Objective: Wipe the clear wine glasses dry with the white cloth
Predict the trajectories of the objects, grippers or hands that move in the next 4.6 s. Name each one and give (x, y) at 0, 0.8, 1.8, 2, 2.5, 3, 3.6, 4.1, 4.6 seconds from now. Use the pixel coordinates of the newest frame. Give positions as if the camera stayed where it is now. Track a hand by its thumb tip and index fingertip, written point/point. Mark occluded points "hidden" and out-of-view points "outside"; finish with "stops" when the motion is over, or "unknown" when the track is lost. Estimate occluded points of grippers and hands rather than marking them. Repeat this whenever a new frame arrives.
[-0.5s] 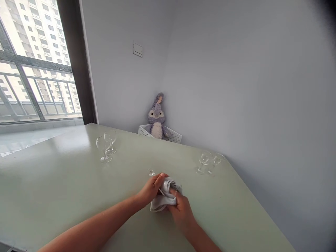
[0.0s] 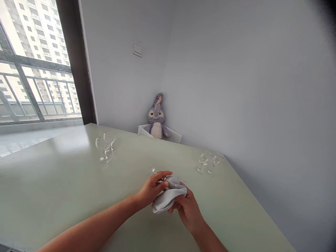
white cloth: (169, 196) (173, 193) (183, 179) (185, 173) (196, 168) (180, 176) (156, 197) (167, 197) (167, 197)
clear wine glass: (167, 181) (166, 182) (170, 182) (171, 183) (167, 168) (176, 193) (164, 162) (174, 171) (210, 171)
left hand: (168, 182)/(172, 175) (166, 176)/(170, 177) (166, 186)/(168, 181) (167, 186)/(169, 185) (160, 175)/(161, 177) (171, 195)/(170, 192) (157, 169)/(157, 160) (164, 180)/(167, 171) (172, 209)/(181, 193)
right hand: (173, 192)/(171, 190) (167, 199)/(167, 200) (185, 195)/(172, 186) (189, 190)/(177, 185) (199, 180)/(196, 167) (183, 182)/(178, 177) (164, 188)/(158, 193) (165, 180)/(165, 174) (201, 175)/(201, 174)

